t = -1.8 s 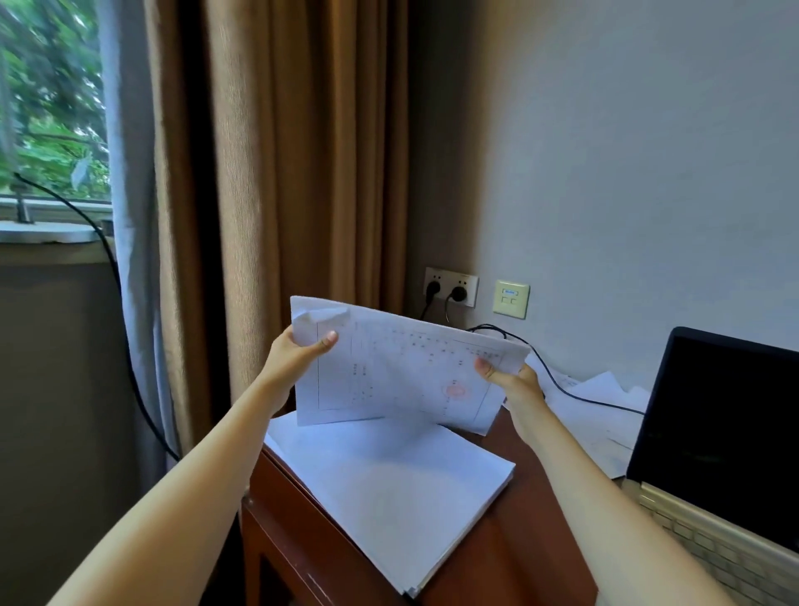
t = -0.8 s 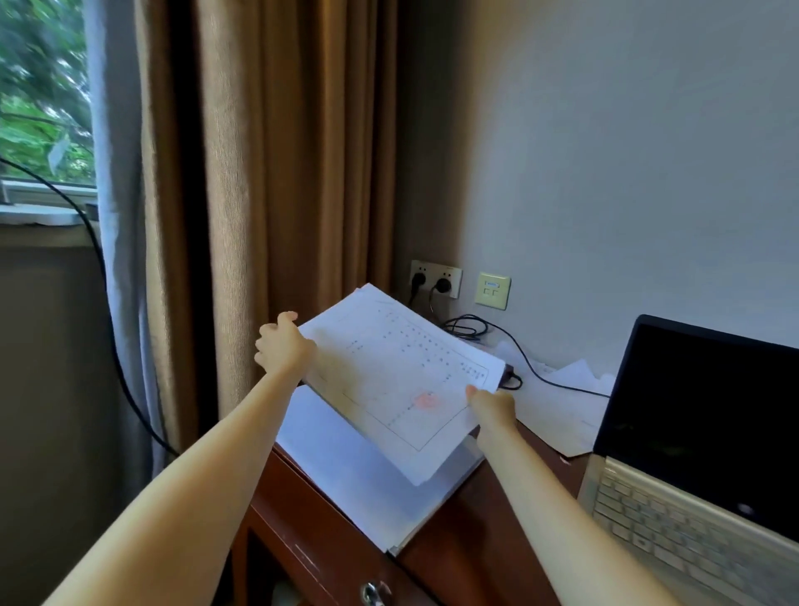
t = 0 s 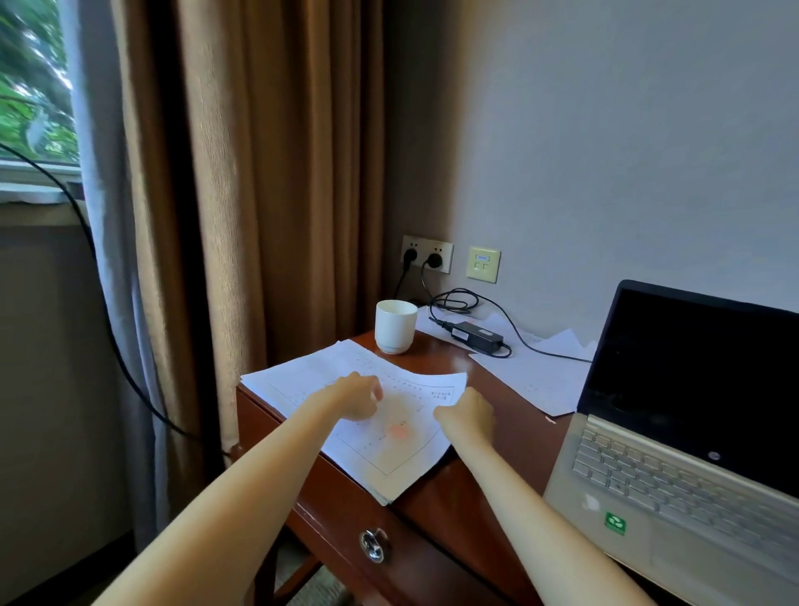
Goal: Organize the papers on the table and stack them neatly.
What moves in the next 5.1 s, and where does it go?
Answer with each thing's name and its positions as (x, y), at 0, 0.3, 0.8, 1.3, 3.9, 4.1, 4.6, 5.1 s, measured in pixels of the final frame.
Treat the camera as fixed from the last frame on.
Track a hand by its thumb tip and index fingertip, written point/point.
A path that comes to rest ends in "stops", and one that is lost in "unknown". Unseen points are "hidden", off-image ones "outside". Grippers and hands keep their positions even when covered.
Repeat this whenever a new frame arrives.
black power adapter: (477, 336) (477, 336) (477, 336) (478, 319) (484, 325) (474, 326) hidden hidden
certificate papers with black and red seals: (443, 325) (443, 325) (443, 325) (443, 325) (452, 275) (448, 268) (447, 286) (454, 315)
left hand: (367, 401)/(380, 392) (375, 398)/(380, 387) (437, 356)/(443, 361) (449, 339)/(438, 343) (435, 253)/(442, 254) (431, 256)/(437, 259) (412, 249)/(419, 255) (392, 265)/(398, 275)
right hand: (445, 411)/(453, 403) (447, 411)/(468, 370) (476, 375)/(485, 353) (483, 350)/(501, 337) (475, 337)/(491, 332) (477, 333)/(488, 331) (484, 311)/(485, 317) (505, 317)/(504, 322)

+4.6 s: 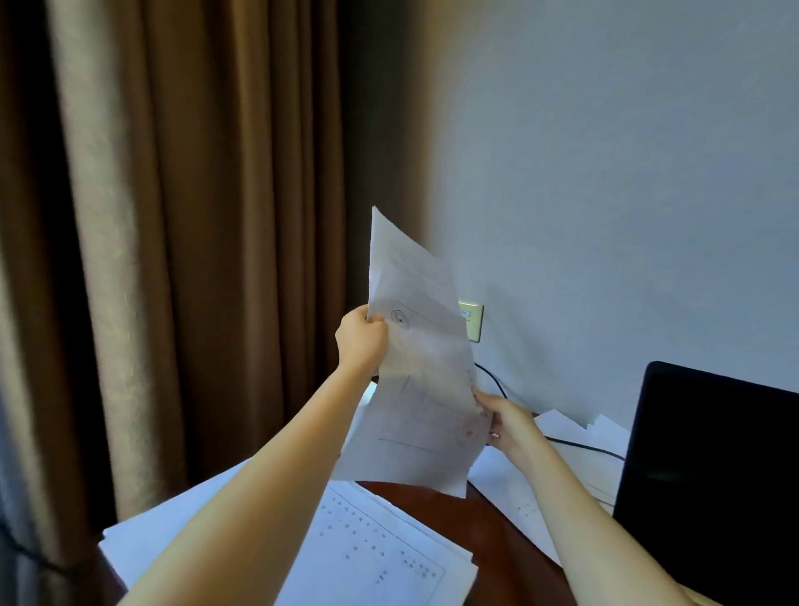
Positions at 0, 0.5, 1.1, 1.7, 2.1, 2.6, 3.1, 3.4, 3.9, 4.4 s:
certificate papers with black and red seals: (418, 369) (427, 427) (390, 493) (352, 527) (327, 576) outside outside stops
single sheet with a faint table: (549, 487) (549, 487) (549, 487) (549, 487) (549, 487) (549, 487) (549, 487) (549, 487) (535, 471) (547, 461)
left hand: (370, 320)/(377, 331) (337, 351)/(345, 366) (226, 388)/(250, 379) (225, 457)/(262, 452) (225, 531)/(211, 489) (194, 592)/(134, 502) (296, 530)/(294, 471) (394, 501)/(393, 458) (471, 519)/(480, 508) (492, 515)/(480, 504)
right hand: (468, 394)/(470, 400) (498, 413)/(497, 423) (501, 435)/(499, 427) (451, 451)/(440, 444) (409, 452)/(398, 440) (364, 479)/(361, 465) (402, 499)/(402, 476) (485, 522)/(493, 482) (523, 542)/(537, 517) (551, 501)/(559, 513)

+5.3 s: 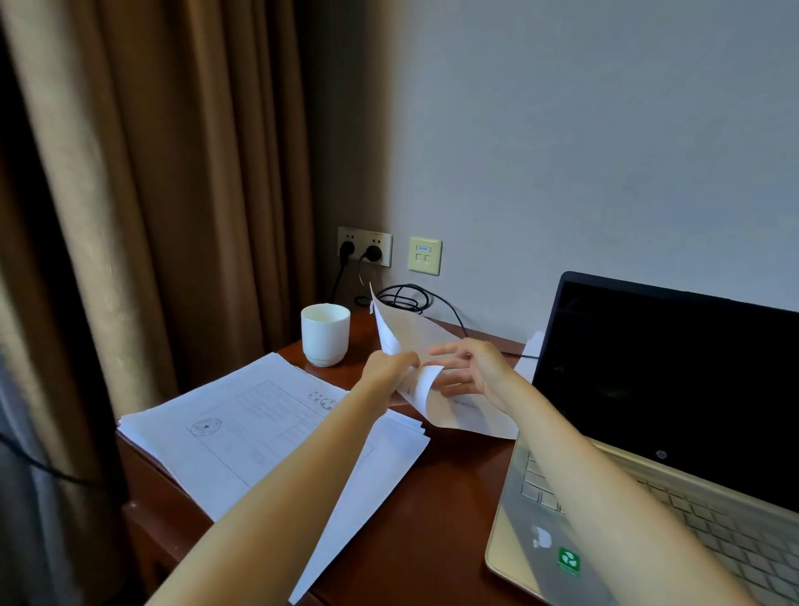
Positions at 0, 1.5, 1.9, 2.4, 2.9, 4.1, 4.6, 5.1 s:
single sheet with a faint table: (437, 372) (293, 457) (284, 476) (259, 485) (271, 475) stops
left hand: (419, 366)/(404, 360) (237, 379)/(241, 403) (174, 347)/(198, 373) (171, 407)/(140, 379) (249, 391)/(248, 356) (496, 409)/(513, 407) (630, 468)/(652, 470) outside
right hand: (452, 351)/(426, 357) (408, 428)/(414, 429) (422, 408)/(420, 413) (412, 415)/(413, 421) (433, 419)/(425, 421) (541, 432)/(523, 426) (673, 483)/(650, 476) outside

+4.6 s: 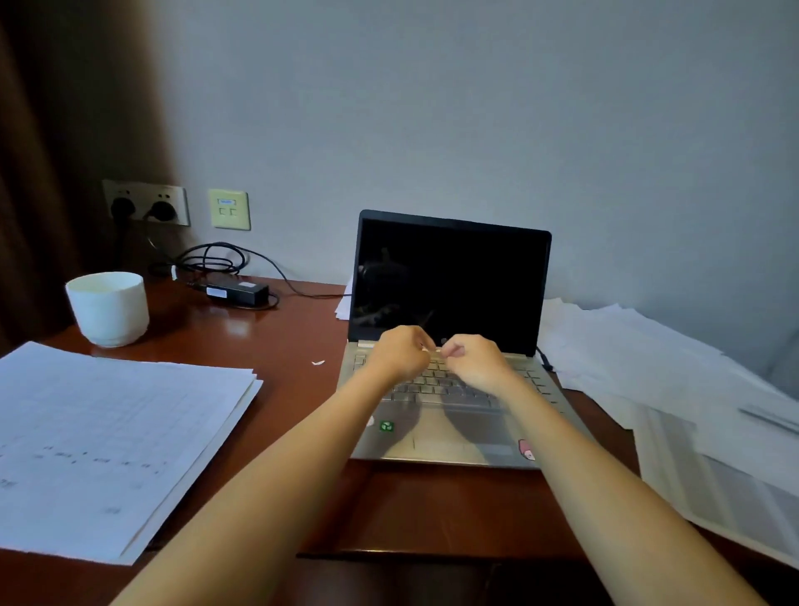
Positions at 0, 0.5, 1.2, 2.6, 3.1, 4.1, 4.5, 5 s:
papers with a dark printed band: (737, 444) (737, 444) (737, 444) outside (770, 453) (761, 483) (768, 488) outside
left hand: (420, 350)/(434, 348) (525, 367)/(539, 365) (636, 424)/(643, 407) (669, 419)/(664, 412) (657, 439)/(655, 440) (661, 456)/(690, 450) (649, 441)/(686, 429) (685, 364)/(692, 335)
right hand: (447, 353)/(435, 353) (562, 380)/(547, 381) (710, 443)/(697, 432) (746, 454)/(739, 418) (736, 454)/(736, 466) outside outside outside

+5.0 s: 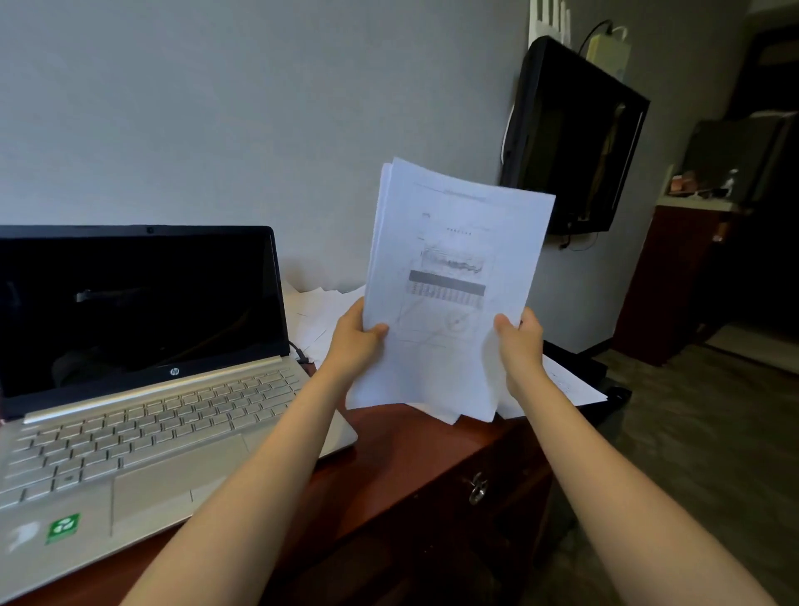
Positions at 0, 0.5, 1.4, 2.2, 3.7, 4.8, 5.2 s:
papers with a dark printed band: (447, 294) (431, 308) (200, 332) outside hidden hidden hidden
left hand: (384, 325)/(387, 299) (377, 325)/(374, 320) (160, 407)/(148, 333) outside outside (277, 410)/(287, 379) (361, 415)/(360, 395)
right hand: (501, 317)/(497, 307) (474, 338)/(481, 324) (306, 374)/(300, 367) outside outside (331, 400)/(336, 371) (387, 398)/(393, 381)

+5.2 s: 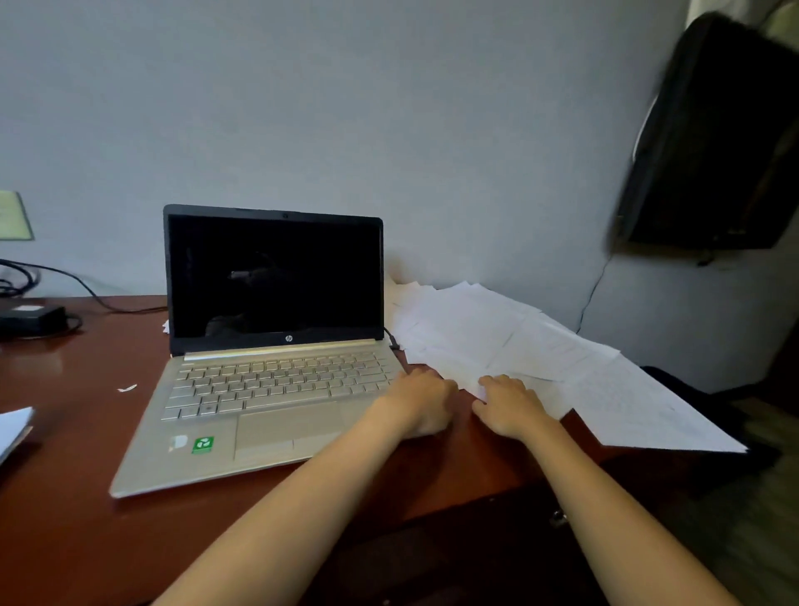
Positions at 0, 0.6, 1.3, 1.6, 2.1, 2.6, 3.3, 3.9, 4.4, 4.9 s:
papers with dense printed tables: (649, 410) (649, 410) (653, 411) (582, 418) (548, 419) (565, 424) (589, 387) (545, 309) (554, 311) (548, 310)
left hand: (447, 407)/(448, 388) (502, 414)/(503, 402) (494, 417)/(491, 415) (508, 442)/(525, 429) (470, 397)/(457, 387) (475, 393)/(468, 400) (501, 426)/(521, 424) (469, 375)/(466, 347) (473, 323)/(467, 302) (472, 325)/(473, 320)
right hand: (474, 396)/(481, 381) (571, 428)/(577, 420) (595, 403)/(590, 404) (528, 387)/(519, 378) (566, 413)/(585, 400) (601, 442)/(621, 455) (603, 348)/(592, 355) (587, 375)/(583, 356) (609, 350)/(602, 339) (592, 352)/(584, 344)

